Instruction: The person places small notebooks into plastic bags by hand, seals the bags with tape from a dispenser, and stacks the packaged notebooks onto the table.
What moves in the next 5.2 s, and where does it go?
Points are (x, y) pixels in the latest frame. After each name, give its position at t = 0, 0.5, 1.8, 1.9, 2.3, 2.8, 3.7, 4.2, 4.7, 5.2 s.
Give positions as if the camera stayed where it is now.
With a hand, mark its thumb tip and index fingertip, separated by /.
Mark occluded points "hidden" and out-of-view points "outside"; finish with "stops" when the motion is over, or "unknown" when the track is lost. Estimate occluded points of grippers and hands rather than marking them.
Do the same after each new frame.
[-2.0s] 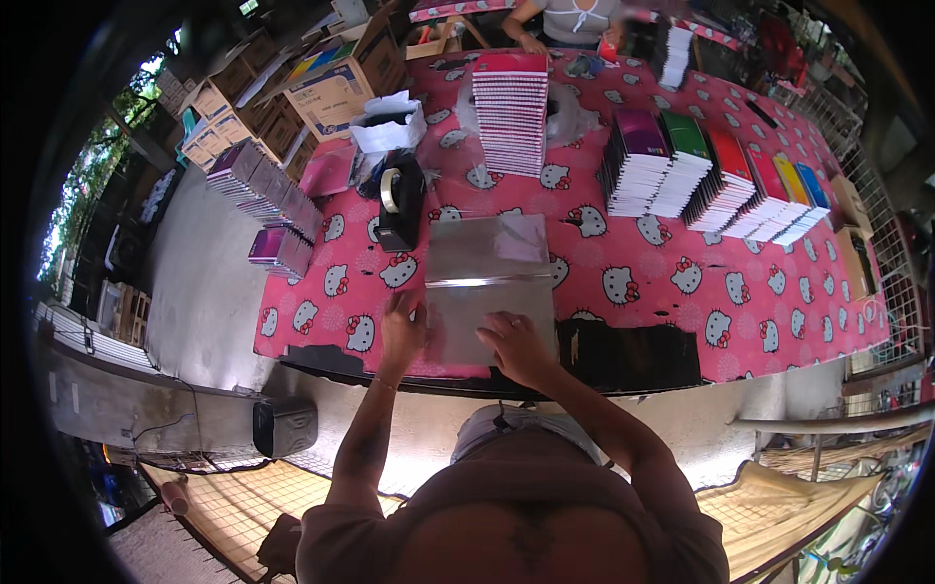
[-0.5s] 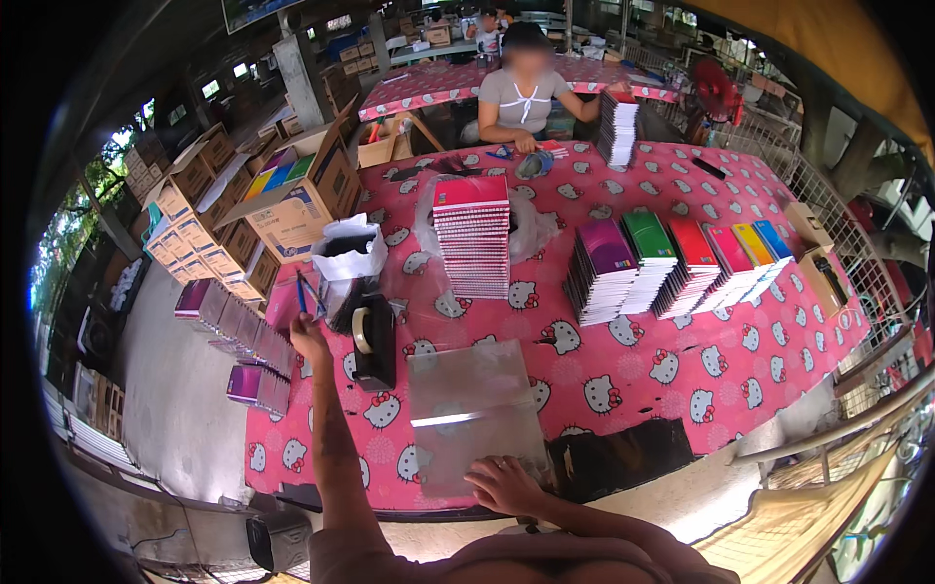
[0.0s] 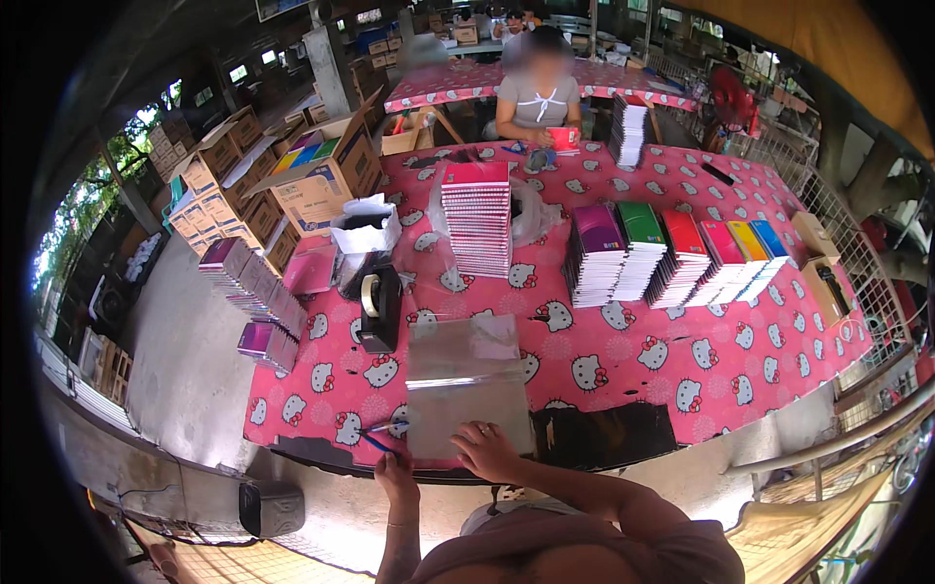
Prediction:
pink notebook: (720, 242) (720, 242) (734, 247) (730, 266) (731, 375) (731, 375) hidden hidden hidden hidden
red notebook: (682, 234) (682, 234) (682, 234) (680, 234) (737, 357) (766, 358) (766, 358) hidden hidden hidden
pink notebook: hidden hidden hidden hidden (714, 245) (727, 248) (705, 362) hidden hidden hidden
blue notebook: hidden hidden (830, 250) (830, 250) (830, 250) (830, 291) (797, 358) (823, 357) stops
green notebook: (638, 223) (638, 223) (638, 223) (638, 223) (638, 223) (638, 223) (710, 292) (732, 370) (726, 378) hidden
red notebook: hidden hidden hidden hidden (708, 236) (708, 236) (708, 236) (708, 236) (724, 246) (779, 363)
purple notebook: (596, 228) (596, 228) (596, 228) (596, 228) (596, 228) (596, 228) (596, 228) (596, 228) (596, 228) (685, 297)
left hand: (385, 448)/(393, 449) (468, 420)/(469, 413) (713, 337)/(711, 329) (693, 284)/(698, 264) (709, 386)/(715, 371) (723, 269)/(730, 256) (703, 316)/(715, 303) (711, 390)/(714, 377) (688, 361)/(691, 341) (676, 340)/(686, 324)
right hand: (460, 457)/(453, 437) (604, 371)/(608, 336) (730, 278)/(730, 260) (732, 301)/(732, 284) (736, 343)/(742, 323) (772, 311)/(775, 301) (734, 364)/(732, 354) (741, 327)/(740, 317) (702, 279)/(694, 263) (736, 381)/(735, 370)

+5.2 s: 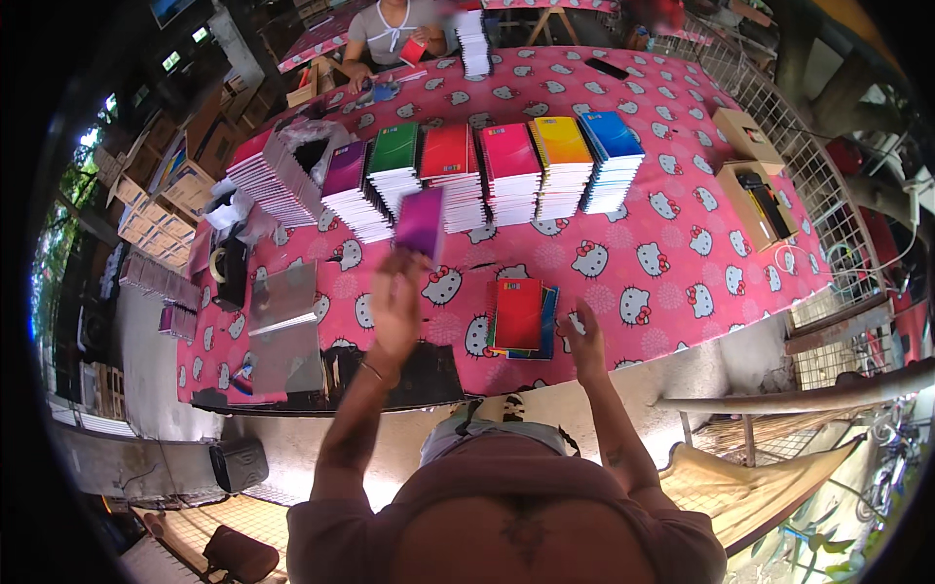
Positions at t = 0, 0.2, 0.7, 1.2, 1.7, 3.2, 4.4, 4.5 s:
bundle of assorted notebooks: hidden hidden (429, 335) (281, 359) (284, 360) (292, 323) stops
purple notebook: (419, 226) (508, 315) (364, 349) hidden hidden hidden hidden hidden
left hand: (416, 278)/(422, 259) (500, 333)/(497, 314) (408, 374)/(399, 343) (291, 381)/(272, 348) (287, 384)/(256, 341) (254, 367)/(248, 366) (258, 305)/(258, 297) (260, 297)/(261, 290)
right hand: (556, 319)/(566, 303) (546, 303)/(551, 302) (437, 309)/(430, 314) (285, 383)/(288, 328) (290, 382)/(296, 333) (321, 374)/(318, 367) (276, 363)/(271, 337) (276, 363)/(272, 336)

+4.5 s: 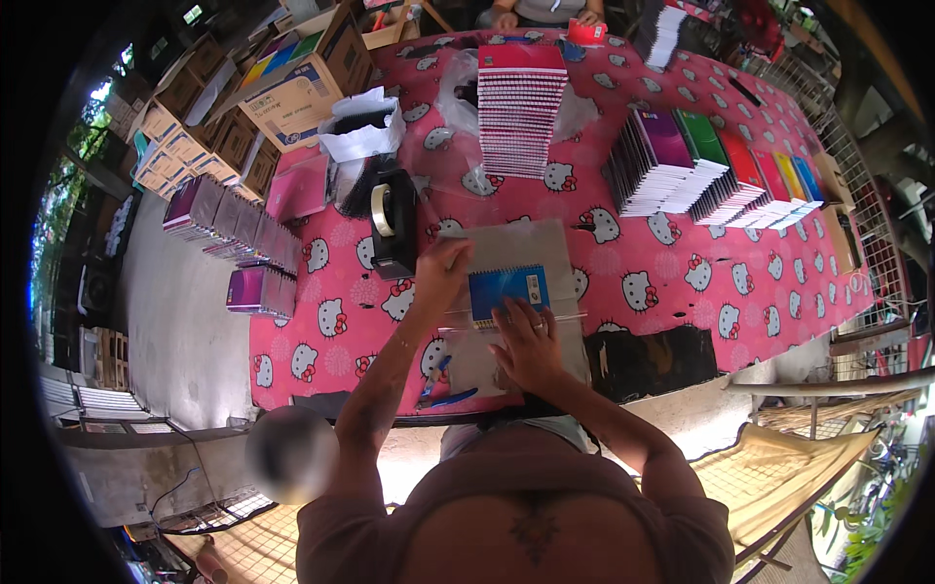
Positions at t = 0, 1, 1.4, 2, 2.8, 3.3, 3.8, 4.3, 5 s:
clear plastic bag: (511, 299) (508, 302) (509, 297) (502, 296) (504, 294) (501, 292) (514, 313) (502, 324) (521, 305)
bundle of assorted notebooks: (507, 295) (506, 295) (508, 289) (506, 289) (502, 287) (497, 287) (510, 307) (510, 314) (522, 301)
left hand: (467, 256)/(468, 247) (511, 302)/(512, 293) (508, 308)/(510, 285) (375, 264)/(371, 259) (503, 287)/(493, 290) (530, 324)/(520, 308) (379, 268)/(364, 254) (360, 280)/(355, 281) (484, 284)/(496, 279)
right hand: (495, 348)/(497, 312) (494, 344)/(497, 312) (514, 322)/(519, 283) (526, 322)/(519, 294) (525, 327)/(519, 302) (499, 268)/(496, 255) (541, 313)/(526, 289) (495, 331)/(486, 302) (561, 301)/(572, 255)

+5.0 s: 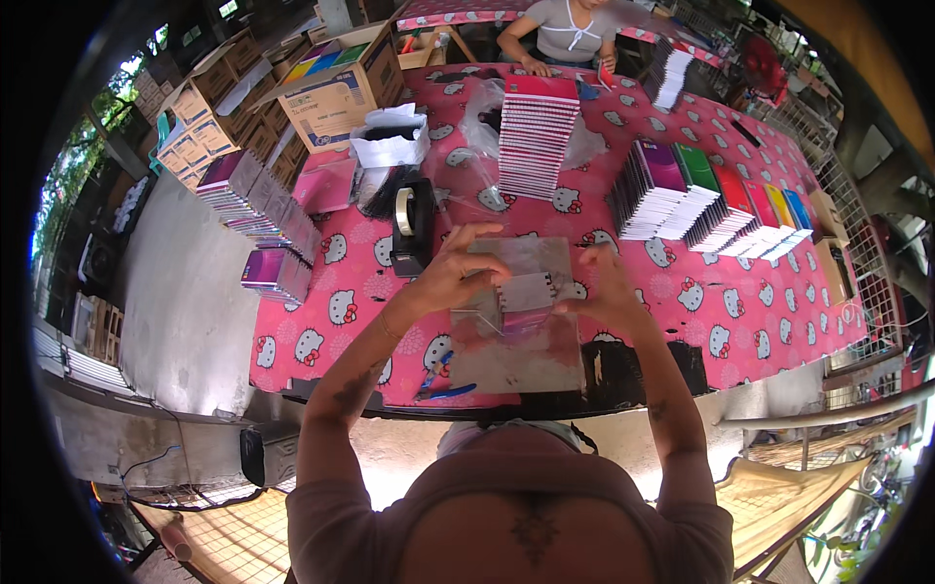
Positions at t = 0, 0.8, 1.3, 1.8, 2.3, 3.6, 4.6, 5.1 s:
left hand: (495, 280)/(506, 275) (512, 293)/(511, 263) (506, 318)/(512, 302) (515, 288)/(501, 261) (394, 249)/(393, 250) (532, 315)/(510, 273) (459, 291)/(464, 278) (486, 302)/(497, 286)
right hand: (562, 300)/(574, 260) (532, 279)/(522, 267) (535, 315)/(527, 299) (530, 295)/(529, 265) (527, 290)/(528, 266) (521, 336)/(501, 334) (520, 323)/(528, 296) (509, 326)/(509, 300)

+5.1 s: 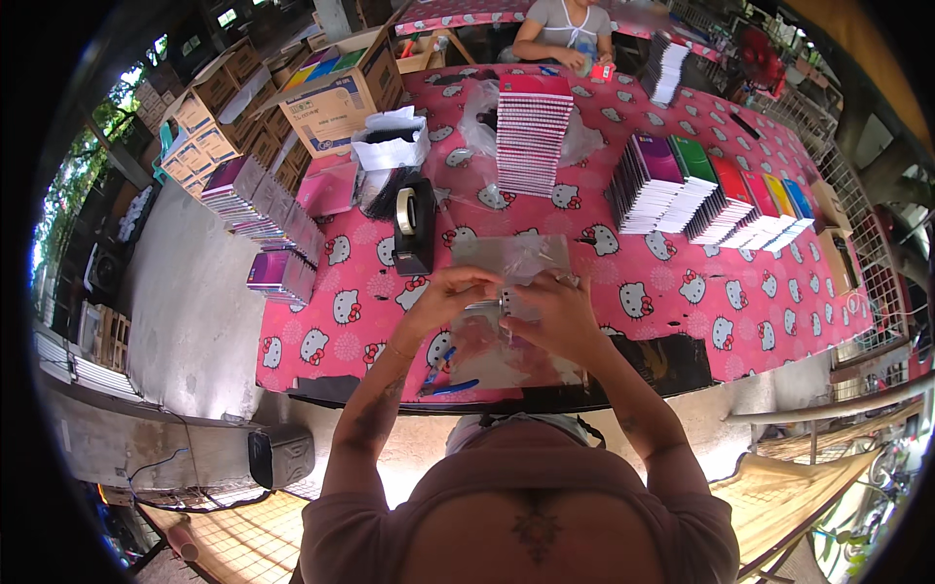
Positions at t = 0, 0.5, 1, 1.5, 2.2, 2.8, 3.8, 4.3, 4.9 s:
clear plastic bag: (520, 307) (528, 307) (531, 315) (528, 315) (525, 326) (529, 305) (529, 308) (512, 310) (253, 261)
bundle of assorted notebooks: (523, 310) (529, 311) (530, 320) (528, 318) (526, 330) (529, 308) (529, 311) (512, 310) (253, 261)
left hand: (489, 295)/(500, 280) (495, 291)/(502, 284) (533, 290)/(548, 270) (517, 302)/(516, 269) (516, 323)/(526, 305) (483, 250)/(466, 238) (520, 285)/(510, 276) (505, 342)/(490, 303) (247, 266)/(254, 286)
right hand: (512, 319)/(512, 293) (567, 253)/(570, 223) (535, 342)/(525, 308) (531, 296)/(523, 271) (535, 322)/(533, 308) (537, 294)/(538, 270) (533, 299)/(535, 269) (551, 299)/(534, 274) (528, 315)/(522, 291)

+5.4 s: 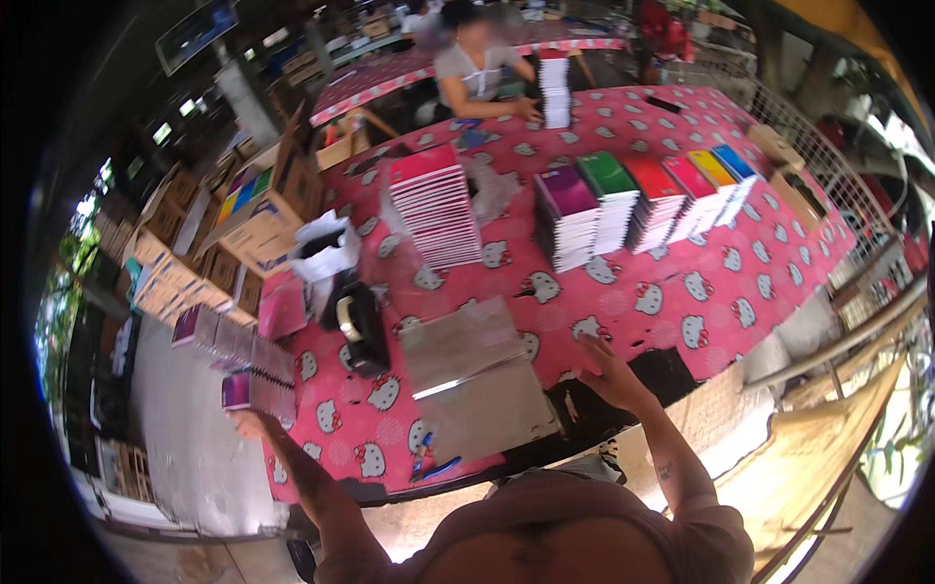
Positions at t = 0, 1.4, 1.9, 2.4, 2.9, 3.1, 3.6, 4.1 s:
yellow notebook: (710, 168) (756, 285) (821, 247) (821, 247) (821, 247) (741, 266) (704, 281) (704, 281)
red notebook: (653, 178) (653, 178) (693, 238) (720, 295) (708, 320) (707, 324) (725, 307) (725, 307)
green notebook: (605, 174) (605, 174) (639, 176) (704, 313) (698, 313) (683, 319) (708, 310) (708, 310)
pink notebook: (687, 175) (687, 175) (687, 175) (687, 175) (687, 175) (687, 175) (687, 175) (740, 258)
left hand: (237, 394)/(232, 417) (706, 266)/(697, 261) (634, 195)/(634, 176) (701, 274)/(679, 290) (688, 280)/(669, 284) (669, 316)/(648, 310) (678, 290)/(668, 272) (701, 205)/(704, 192)
right hand: (582, 373)/(580, 339) (705, 218)/(704, 193) (713, 261)/(709, 255) (711, 272)/(713, 273) (698, 269)/(694, 258) (700, 321)/(705, 297) (712, 253)/(719, 225) (748, 280)/(747, 271)

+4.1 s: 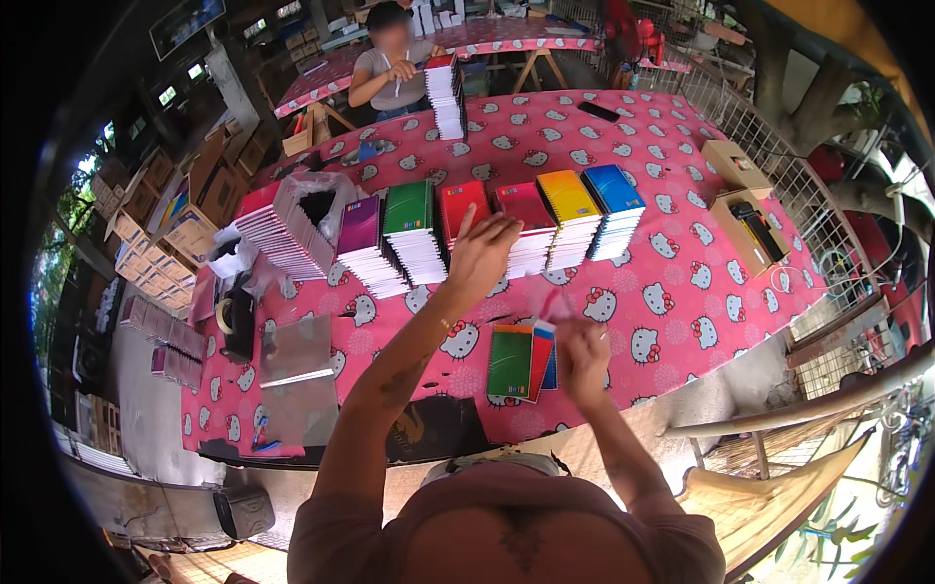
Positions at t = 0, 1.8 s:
pink notebook: (555, 310) (489, 366)
green notebook: (408, 206) (540, 313)
left hand: (510, 238)/(517, 222) (404, 263)/(398, 235)
right hand: (565, 338)/(561, 328) (533, 321)/(536, 306)

